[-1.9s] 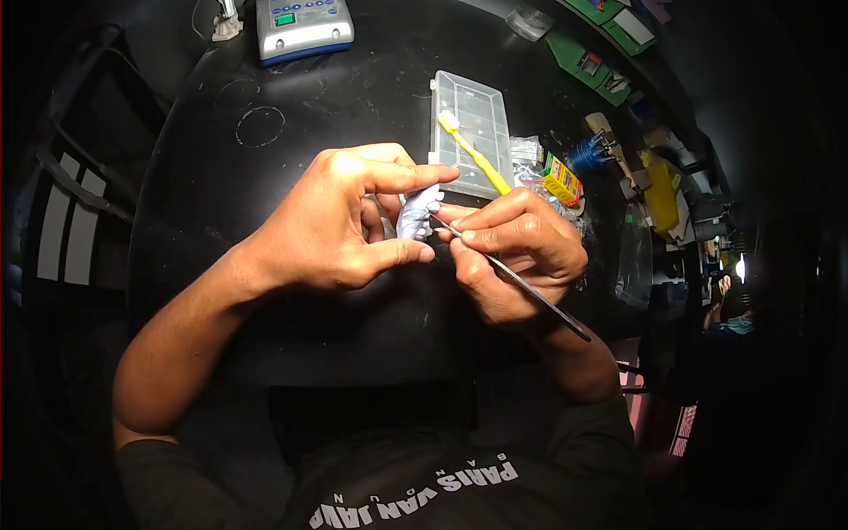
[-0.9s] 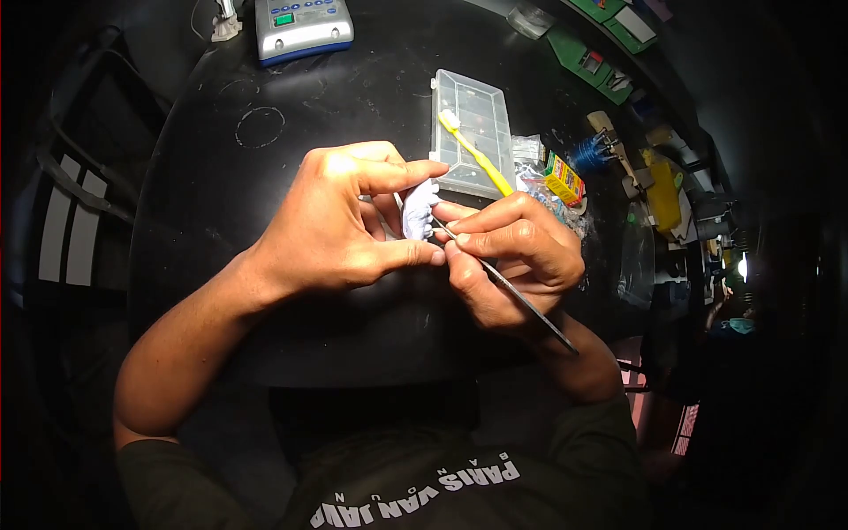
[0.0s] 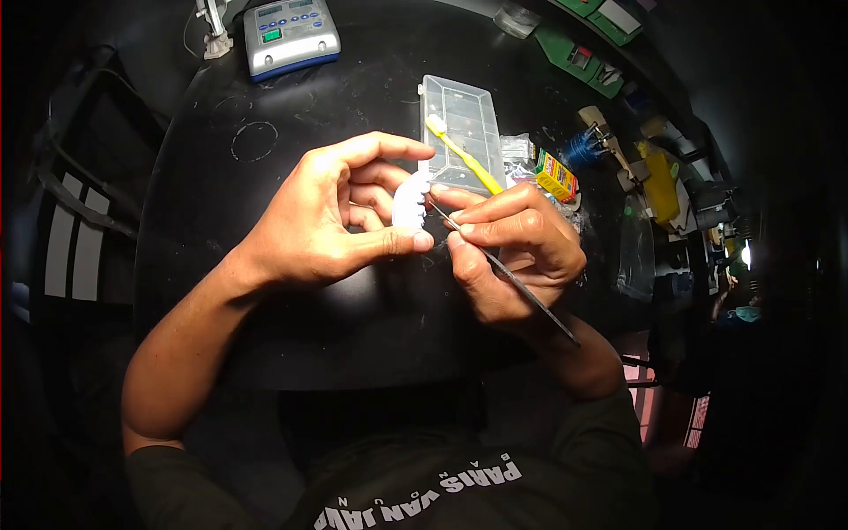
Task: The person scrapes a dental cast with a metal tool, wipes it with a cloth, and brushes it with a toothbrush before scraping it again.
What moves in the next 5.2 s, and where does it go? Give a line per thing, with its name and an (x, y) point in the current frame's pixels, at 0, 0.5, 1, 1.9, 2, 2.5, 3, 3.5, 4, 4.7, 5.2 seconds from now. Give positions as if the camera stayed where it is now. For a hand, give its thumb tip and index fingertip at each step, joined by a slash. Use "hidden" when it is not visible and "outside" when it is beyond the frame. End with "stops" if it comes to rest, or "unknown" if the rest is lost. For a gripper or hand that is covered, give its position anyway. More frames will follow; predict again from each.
pale blue dental cast: (409, 201) (408, 194) (398, 187) (407, 202) (407, 202) (407, 202) (404, 201) (405, 200) (405, 199) (369, 143) (371, 153)
metal scraping tool: (506, 272) (501, 271) (519, 262) (497, 261) (496, 262) (494, 264) (491, 265) (494, 267) (493, 267) (563, 235) (503, 197)
left hand: (420, 245)/(430, 162) (418, 227)/(424, 165) (421, 227)/(420, 161) (416, 246)/(427, 172) (416, 246)/(426, 171) (416, 242)/(420, 169) (415, 243)/(418, 168) (416, 245)/(420, 170) (412, 242)/(422, 170) (382, 179)/(385, 119) (388, 188)/(392, 125)
right hand: (454, 239)/(466, 232) (454, 231)/(461, 231) (462, 242)/(474, 238) (448, 227)/(454, 222) (448, 225)/(454, 225) (445, 228)/(451, 228) (441, 229)/(444, 227) (442, 231)/(448, 231) (443, 230)/(446, 229) (533, 190)/(520, 184) (489, 166)/(489, 155)

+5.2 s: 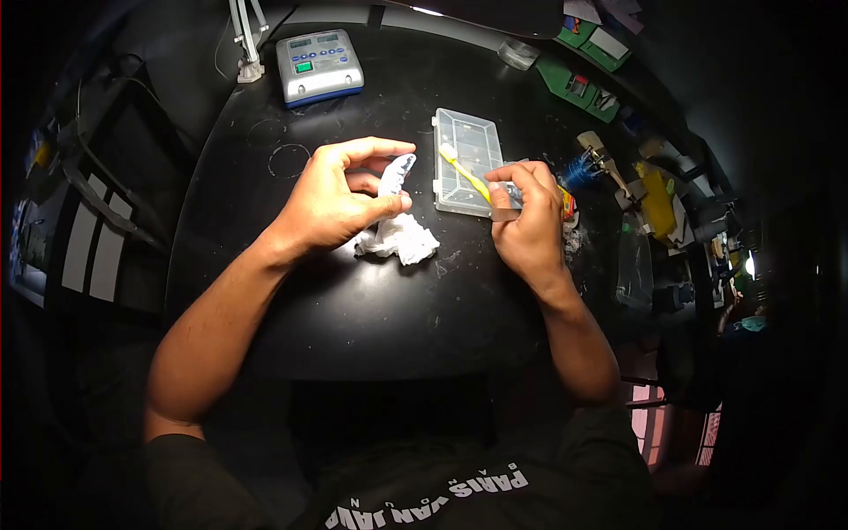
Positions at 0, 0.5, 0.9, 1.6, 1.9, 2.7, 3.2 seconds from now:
metal scraping tool: (506, 213) (510, 221) (492, 231) (488, 238) (504, 228) (516, 202) (493, 221)
yellow toothbrush: (473, 180) (472, 167) (448, 194) (452, 200) (458, 182) (490, 162) (483, 179)
right hand: (493, 187)/(494, 177) (482, 186)/(483, 190) (463, 204)/(465, 205) (460, 204)/(458, 199) (474, 195)/(470, 190) (497, 173)/(497, 174) (481, 188)/(484, 187)

